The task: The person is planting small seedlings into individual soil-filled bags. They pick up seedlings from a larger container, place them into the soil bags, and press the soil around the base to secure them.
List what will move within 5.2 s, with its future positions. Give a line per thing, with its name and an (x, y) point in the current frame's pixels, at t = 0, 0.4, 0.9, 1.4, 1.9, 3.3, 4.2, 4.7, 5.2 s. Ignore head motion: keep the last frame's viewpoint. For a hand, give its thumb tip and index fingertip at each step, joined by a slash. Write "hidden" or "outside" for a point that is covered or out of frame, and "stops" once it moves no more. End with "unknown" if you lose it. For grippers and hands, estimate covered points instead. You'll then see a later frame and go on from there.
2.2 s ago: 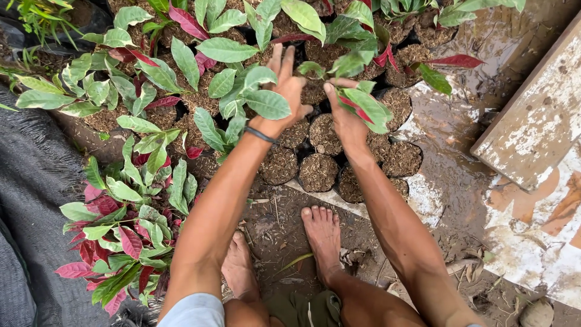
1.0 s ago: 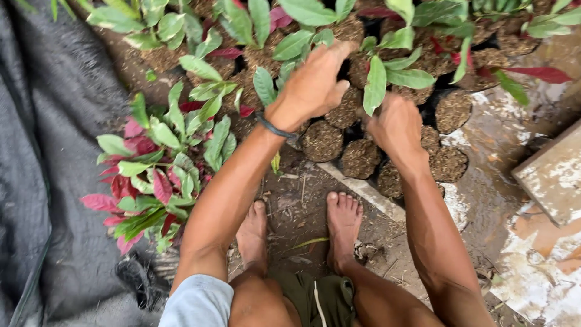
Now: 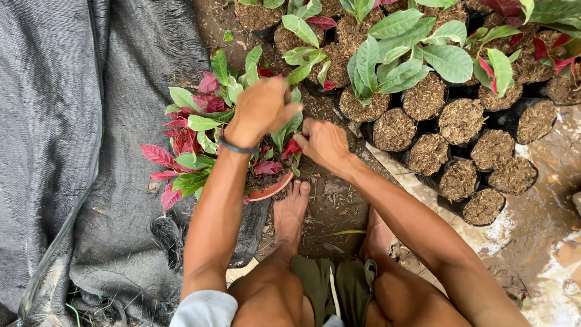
seedling with long broad green leaves: (287, 123) (293, 108) (326, 70) (554, 66) (558, 84) (567, 58) (545, 72) (515, 66) (458, 75)
left hand: (296, 106)/(287, 110) (290, 123)/(285, 118) (317, 88)/(310, 76) (419, 130)/(437, 99) (413, 117)/(444, 82) (418, 114)/(410, 101) (403, 100)/(399, 102) (406, 126)/(416, 93) (427, 108)/(427, 78)
right hand: (300, 139)/(308, 142) (306, 127)/(310, 130) (335, 128)/(330, 119) (507, 107)/(506, 103) (504, 141)/(512, 129) (496, 93)/(509, 87) (471, 109)/(480, 106) (454, 104)/(461, 101) (420, 119)/(426, 106)

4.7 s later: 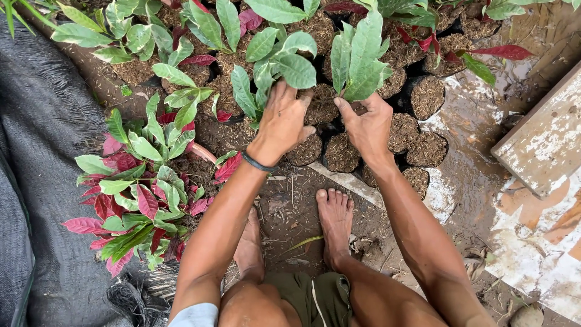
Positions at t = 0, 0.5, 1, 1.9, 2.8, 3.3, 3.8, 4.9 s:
seedling with long broad green leaves: (358, 62) (323, 78) (340, 96) (337, 78) stops
small seedling with three cream-edged green leaves: hidden hidden hidden hidden (200, 143) (219, 130) (355, 96) (364, 128)
thin-stemmed seedling with red and green leaves: hidden hidden hidden hidden (157, 125) (220, 121) (305, 122) (350, 125)
left hand: (310, 130)/(309, 98) (319, 111)/(312, 82) (313, 119)/(332, 87) (178, 135)/(165, 135) (170, 151)/(171, 151) (190, 136)/(179, 120) (287, 184)/(291, 155) (319, 168)/(315, 130)
right hand: (340, 101)/(345, 96) (323, 119)/(325, 106) (326, 115)/(332, 99) (231, 184)/(236, 185) (189, 176)/(189, 158) (238, 159)/(240, 161) (348, 125)/(351, 117) (380, 142)/(390, 140)

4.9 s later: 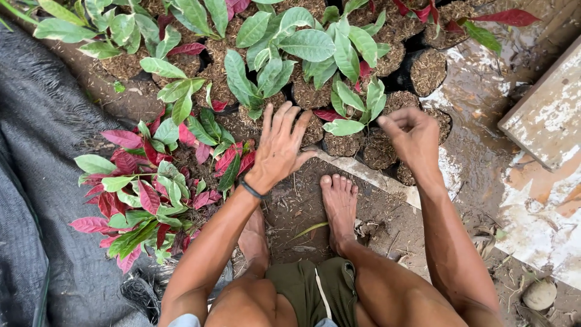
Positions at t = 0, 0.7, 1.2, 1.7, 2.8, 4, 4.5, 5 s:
small seedling with three cream-edged green leaves: (359, 109) (424, 111) (358, 105) (341, 113) (307, 123) (289, 104) stops
thin-stemmed seedling with red and green leaves: (340, 104) (340, 104) (340, 104) (340, 104) (340, 104) (484, 57) (519, 36) (515, 30)
left hand: (316, 153)/(308, 115) (295, 144)/(296, 134) (298, 134)/(294, 134) (296, 137)/(290, 132) (295, 145)/(296, 126) (367, 99)/(378, 78) (381, 61)/(400, 19) (410, 35)/(390, 10)
right hand: (376, 123)/(387, 119) (389, 134)/(390, 132) (342, 125)/(339, 124) (319, 130)/(328, 122) (306, 151)/(309, 131) (475, 74)/(470, 73) (491, 67)/(485, 63) (482, 60)/(472, 57)

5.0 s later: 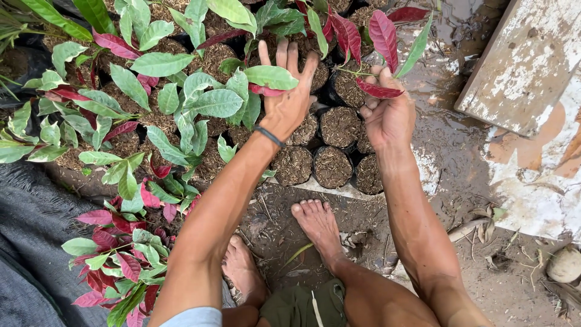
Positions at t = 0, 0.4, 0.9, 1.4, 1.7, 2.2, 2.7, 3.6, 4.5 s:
thin-stemmed seedling with red and green leaves: (379, 53) (365, 48) (365, 49) (357, 51) (340, 52) (297, 45) (308, 46) (299, 46) (299, 46)
seedling with dark green and burgundy leaves: hidden hidden hidden hidden hidden hidden hidden (194, 224) (245, 231)
left hand: (313, 63)/(296, 39) (313, 94)/(290, 81) (305, 78)/(299, 52) (301, 76)/(299, 42) (306, 86)/(293, 61) (316, 100)/(293, 49) (306, 82)/(287, 53) (201, 194)/(204, 197) (263, 165)/(272, 173)
right hand: (384, 71)/(376, 69) (370, 69)/(364, 67) (369, 70)/(363, 69) (357, 73)/(352, 83) (343, 74)/(339, 88) (308, 72)/(306, 82) (301, 98)/(314, 70) (260, 119)/(272, 123) (273, 193)/(255, 191)

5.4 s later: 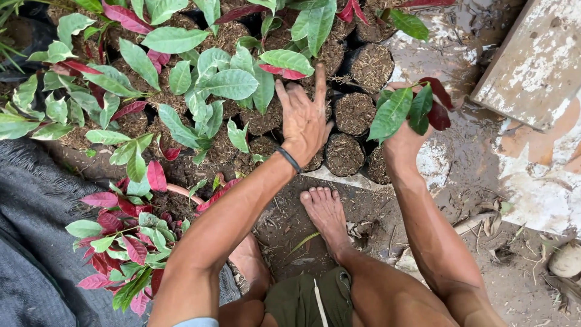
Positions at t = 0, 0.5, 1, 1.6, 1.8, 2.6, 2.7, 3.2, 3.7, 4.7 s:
seedling with dark green and burgundy leaves: (410, 109) (404, 106) (394, 106) (374, 114) (374, 127) (404, 113) (400, 90) (384, 93) (320, 86) (318, 94)
left hand: (325, 119)/(319, 68) (324, 131)/(312, 86) (316, 131)/(303, 121) (314, 135)/(299, 127) (314, 131)/(302, 127) (314, 129)/(302, 130) (313, 127)/(300, 132) (320, 130)/(308, 123) (304, 132)/(301, 93) (301, 124)/(308, 103)
right hand: (385, 95)/(400, 86) (380, 100)/(393, 89) (371, 94)/(381, 81) (361, 101)/(369, 88) (362, 111)/(362, 98) (364, 111)/(373, 105) (369, 106)/(376, 105) (355, 105)/(357, 106) (309, 111)/(309, 111) (321, 120)/(316, 114)

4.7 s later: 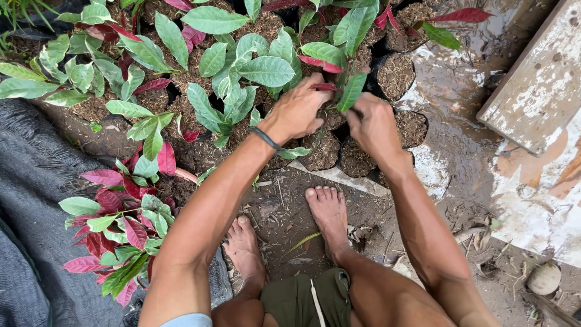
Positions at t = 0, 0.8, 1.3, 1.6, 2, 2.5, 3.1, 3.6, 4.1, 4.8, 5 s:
seedling with dark green and burgundy leaves: (343, 91) (335, 102) stops
tiny seedling with one variegated leaf: hidden hidden hidden (144, 187) (192, 179) (337, 103) (383, 115) (368, 116) (367, 116) (354, 133) (348, 139)
left hand: (319, 120)/(329, 101) (164, 158)/(157, 175) (181, 185)/(182, 183) (146, 195)/(147, 189) (181, 178)/(183, 166) (303, 207)/(304, 186) (315, 155)/(323, 128) (322, 168)/(325, 132) (314, 160)/(319, 152) (313, 151)/(312, 147) (312, 153)/(311, 148)
right hand: (342, 116)/(338, 110) (220, 217)/(222, 211) (216, 207)/(213, 202) (207, 199)/(200, 184) (215, 198)/(202, 195) (335, 152)/(337, 144) (364, 150)/(370, 148) (352, 149)/(357, 148) (350, 148)/(354, 148) (335, 157)/(340, 154) (335, 160)/(337, 158)

